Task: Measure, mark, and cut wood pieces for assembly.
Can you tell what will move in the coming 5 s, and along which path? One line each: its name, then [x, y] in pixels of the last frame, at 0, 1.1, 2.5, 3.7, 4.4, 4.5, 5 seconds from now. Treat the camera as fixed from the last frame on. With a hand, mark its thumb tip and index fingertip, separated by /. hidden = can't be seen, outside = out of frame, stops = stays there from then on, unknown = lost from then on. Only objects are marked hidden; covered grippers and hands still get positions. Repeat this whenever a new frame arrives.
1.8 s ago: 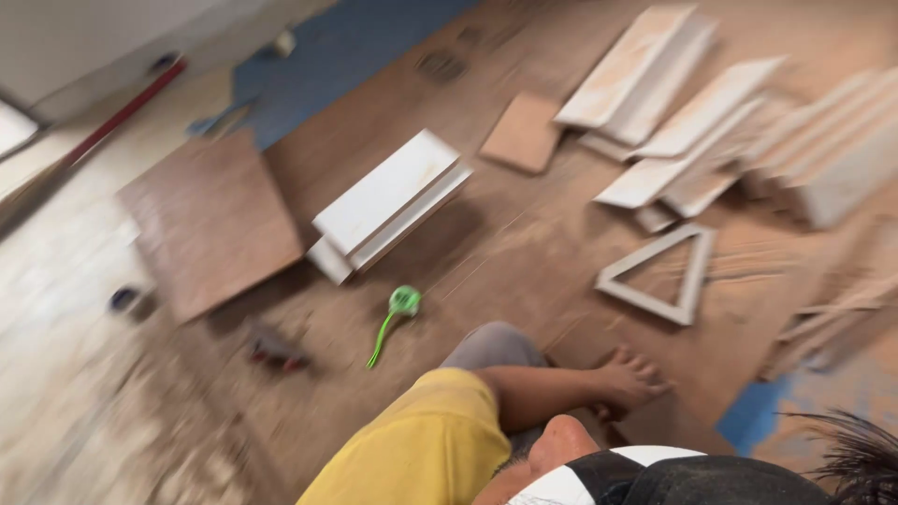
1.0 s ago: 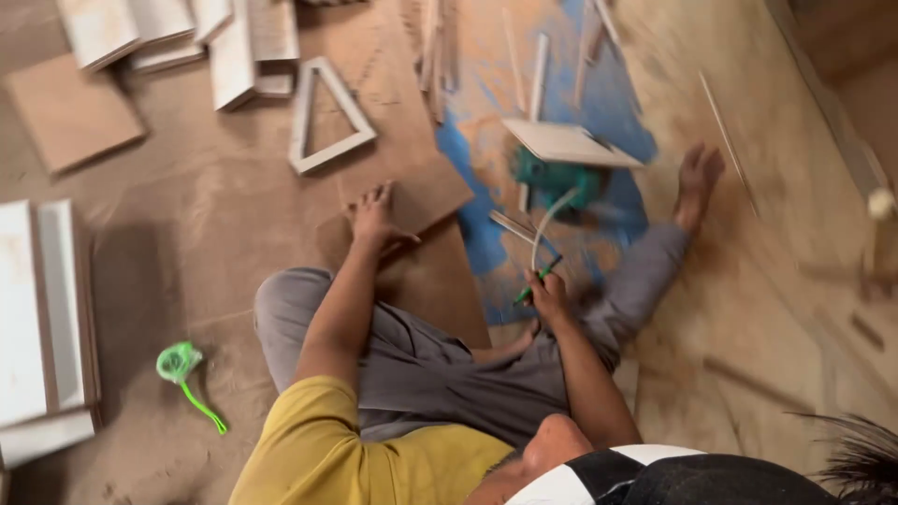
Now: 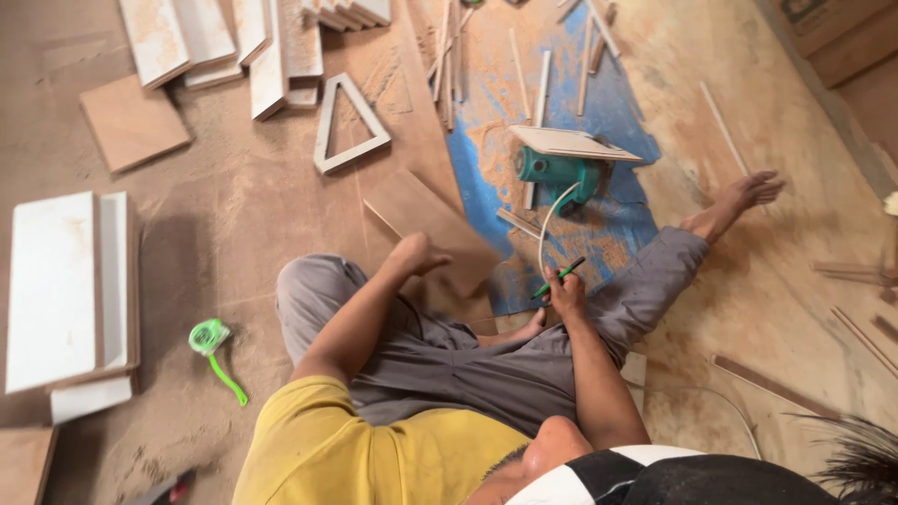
green tape measure: [208, 337] [208, 337] [477, 271] [509, 246] [512, 243] [511, 242] [510, 250]
green pen: [558, 278] [557, 290] [516, 263] [524, 237] [527, 231] [525, 233] [515, 240]
left hand: [446, 253]/[415, 254] [374, 253]/[357, 220] [454, 262]/[461, 265] [359, 242]/[344, 243] stops
right hand: [543, 267]/[544, 282] [549, 279]/[550, 291] [466, 277]/[489, 266] [504, 259]/[520, 247] [511, 252]/[524, 244] [511, 252]/[523, 244] [526, 225]/[511, 229]

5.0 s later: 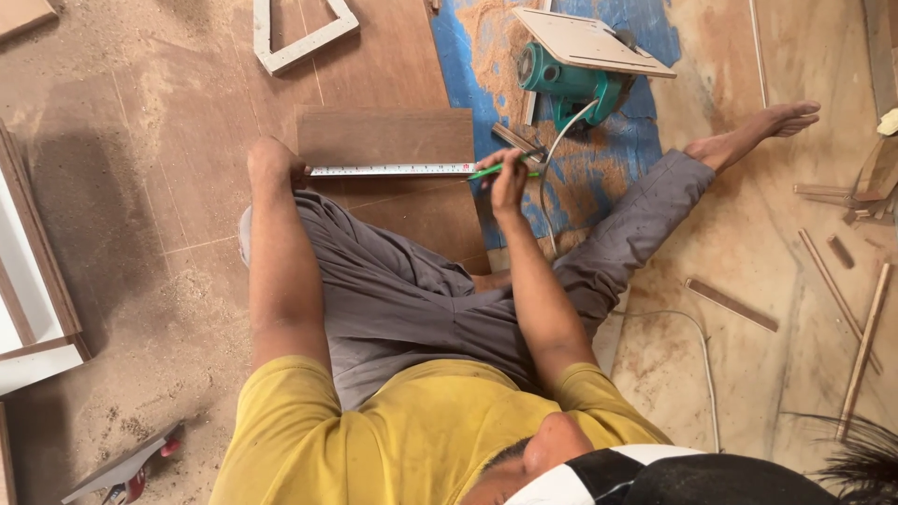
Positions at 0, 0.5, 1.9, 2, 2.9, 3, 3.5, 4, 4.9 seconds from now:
green tape measure: [491, 170] [482, 172] [484, 172] [485, 173] [483, 174] [483, 174] [482, 175] [490, 170] [497, 121]
green pen: [502, 166] [491, 161] [494, 159] [494, 159] [492, 161] [492, 161] [491, 160] [516, 162] [504, 137]
left hand: [304, 168]/[295, 169] [312, 172]/[301, 173] [322, 170]/[301, 175] [323, 170]/[300, 174] [320, 171]/[298, 173] [321, 171]/[298, 173] [319, 172]/[296, 174] [319, 170]/[297, 173] [312, 116]/[299, 121]
right hand: [517, 149]/[498, 151] [464, 156]/[467, 158] [462, 166]/[461, 160] [460, 165]/[460, 160] [459, 165]/[463, 165] [459, 165]/[463, 165] [458, 164]/[463, 164] [495, 152]/[488, 150] [497, 122]/[491, 112]

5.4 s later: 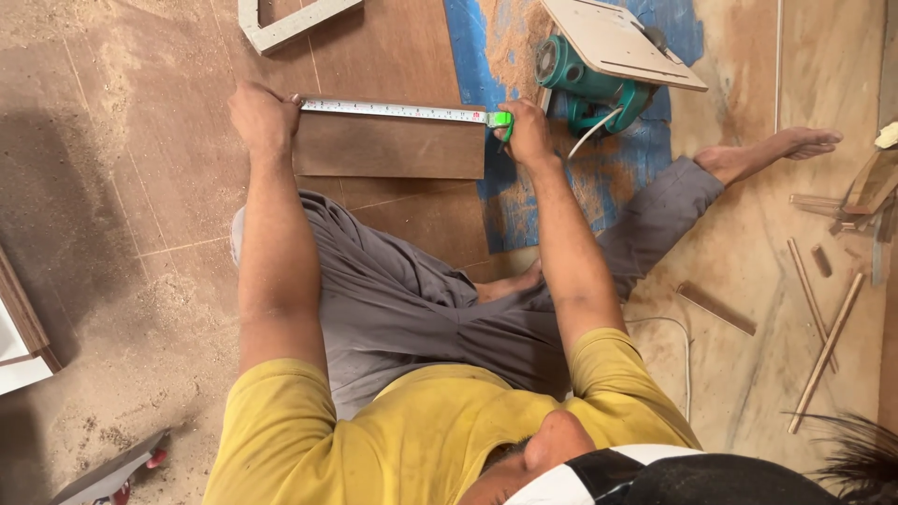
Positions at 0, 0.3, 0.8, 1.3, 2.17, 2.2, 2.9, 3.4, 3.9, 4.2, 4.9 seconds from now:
green tape measure: [500, 119] [496, 119] [484, 118] [486, 118] [487, 118] [487, 118] [487, 120] [502, 120] [269, 174] [177, 188] [177, 188]
green pen: [505, 135] [503, 108] [504, 109] [503, 107] [502, 105] [501, 105] [502, 107] [502, 138] [365, 172] [462, 213] [506, 229]
white triangular square guide: [292, 14] [292, 14] [292, 14] [292, 14] [292, 14] [292, 14] [292, 14] [292, 14] [292, 14] [292, 14] [434, 137]
left hand: [298, 99]/[280, 104] [298, 102]/[278, 107] [294, 107]/[279, 109] [296, 112]/[280, 112] [295, 113]/[279, 114] [295, 113]/[279, 113] [292, 114]/[277, 117] [291, 110]/[272, 112] [274, 100]/[267, 100] [316, 69]/[273, 28] [354, 81]/[341, 69]
right hand: [504, 113]/[497, 109] [511, 85]/[489, 83] [468, 108]/[467, 104] [466, 107]/[466, 108] [466, 106]/[466, 107] [465, 106]/[466, 108] [467, 107]/[468, 111] [496, 122]/[494, 100] [333, 163]/[341, 158] [441, 190]/[437, 178] [492, 197]/[492, 184]

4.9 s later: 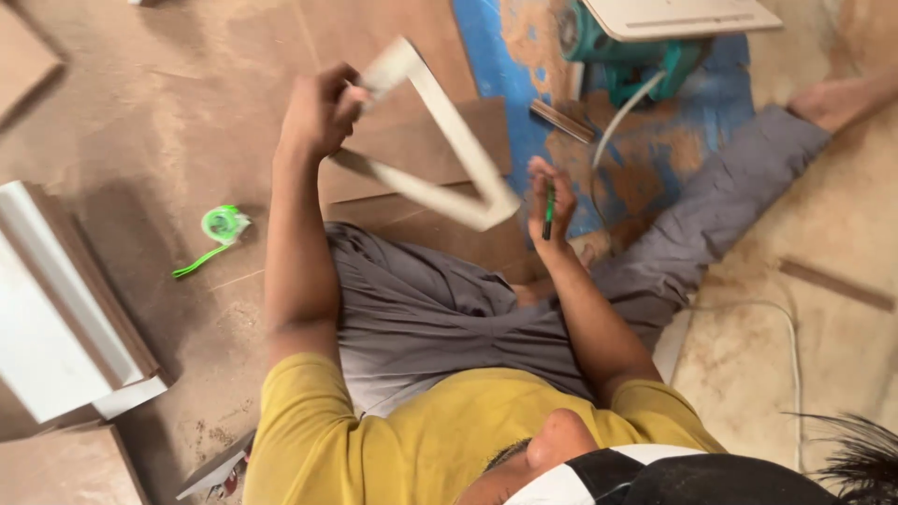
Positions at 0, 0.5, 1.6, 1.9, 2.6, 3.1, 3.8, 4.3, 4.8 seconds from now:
green pen: [549, 210] [502, 225] [504, 210] [504, 211] [506, 213] [507, 213] [465, 233] [463, 245] [463, 245]
white triangular square guide: [425, 137] [446, 133] [496, 102] [498, 100] [502, 98] [509, 97] [511, 97] [508, 97] [469, 114]
teal circular saw with base plate: [648, 35] [648, 35] [648, 35] [648, 35] [648, 35] [648, 35] [648, 35] [648, 35] [686, 15]
left hand: [361, 81]/[349, 71] [423, 113]/[412, 86] [422, 114]/[417, 85] [425, 113]/[418, 84] [424, 112]/[416, 84] [430, 116]/[418, 85] [459, 165]/[434, 47] [479, 144]/[448, 26] [475, 155]/[445, 37]
right hand: [529, 177]/[529, 162] [488, 188]/[497, 168] [484, 182]/[494, 161] [485, 181]/[494, 161] [487, 181]/[496, 162] [487, 182]/[497, 165] [476, 216]/[481, 213] [694, 122]/[658, 124] [704, 65]/[691, 65]

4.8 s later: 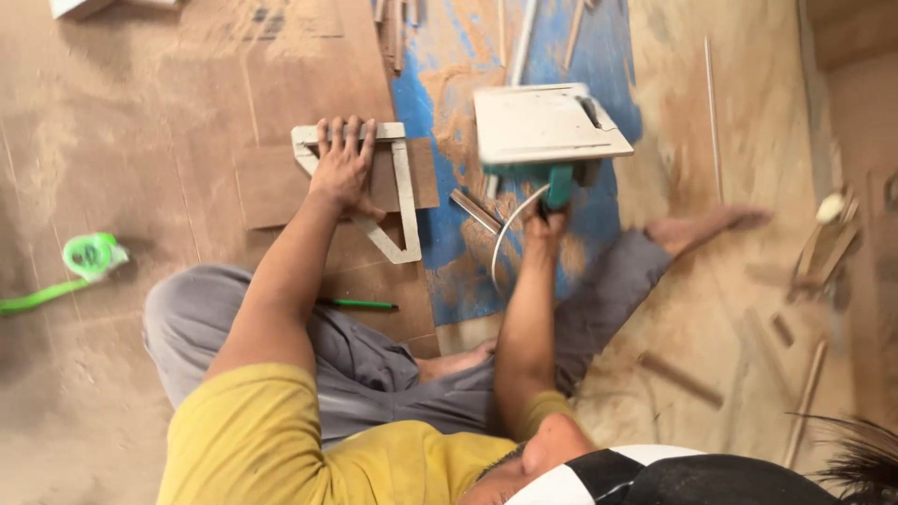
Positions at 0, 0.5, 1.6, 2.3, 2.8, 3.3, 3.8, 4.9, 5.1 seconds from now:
white triangular square guide: [368, 180] [361, 181] [362, 179] [364, 180] [362, 179] [362, 178] [360, 177] [374, 209] [373, 204]
teal circular saw with base plate: [544, 144] [430, 254] [431, 231] [433, 186] [428, 165] [434, 155] [441, 134] [567, 150] [567, 150]
small narrow wooden block: [477, 212] [477, 212] [477, 212] [477, 212] [477, 212] [477, 212] [477, 212] [477, 212] [463, 199]
left hand: [379, 221]/[365, 118] [372, 228]/[363, 124] [377, 226]/[369, 125] [377, 226]/[372, 128] [377, 227]/[373, 130] [375, 227]/[373, 130] [376, 228]/[371, 130] [376, 254]/[388, 158] [375, 250]/[390, 154]
right hand: [569, 186]/[559, 184] [507, 264]/[505, 237] [486, 257]/[485, 241] [482, 213]/[481, 197] [477, 190]/[477, 172] [476, 176]/[475, 161] [477, 148]/[473, 125] [517, 215]/[527, 211] [458, 202]/[468, 184]

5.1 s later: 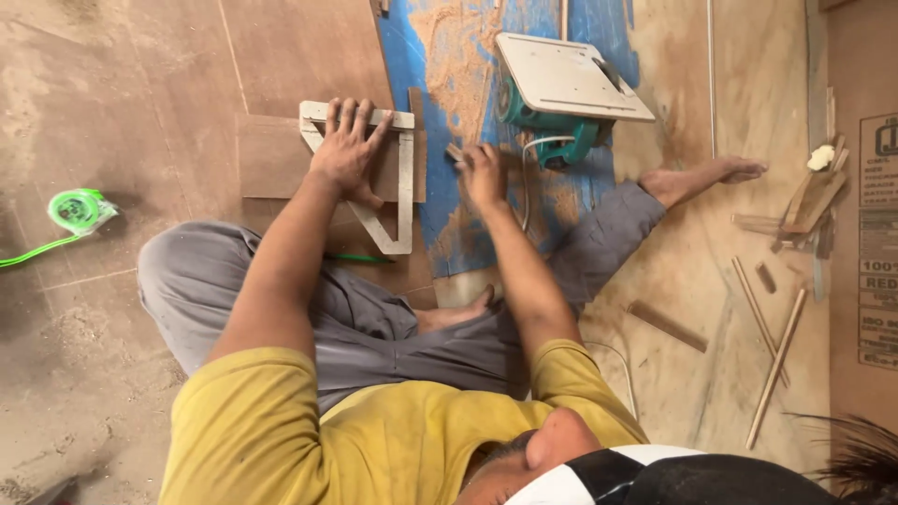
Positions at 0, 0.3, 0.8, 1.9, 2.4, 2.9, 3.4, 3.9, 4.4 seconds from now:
brown rectangular plywood board: [328, 159] [328, 159] [328, 159] [328, 159] [328, 159] [328, 159] [328, 159] [342, 169] [353, 178]
white triangular square guide: [370, 164] [367, 165] [369, 166] [370, 170] [373, 166] [376, 173] [385, 177] [455, 164] [498, 200]
small narrow wooden block: [462, 159] [434, 135] [435, 210] [429, 145] [438, 216] [494, 230] [494, 230] [494, 230] hidden
left hand: [374, 213]/[386, 111] [370, 211]/[381, 110] [373, 218]/[387, 117] [376, 220]/[389, 120] [377, 218]/[394, 120] [382, 219]/[397, 120] [371, 147]/[389, 112] [330, 210]/[307, 175] [320, 190]/[288, 183]
right hand: [457, 162]/[466, 142] [445, 137]/[440, 126] [439, 206]/[434, 201] [442, 148]/[429, 152] [458, 211]/[453, 201] [589, 286]/[582, 292] [399, 264]/[426, 224] [445, 218]/[452, 212] [482, 251]/[502, 236]

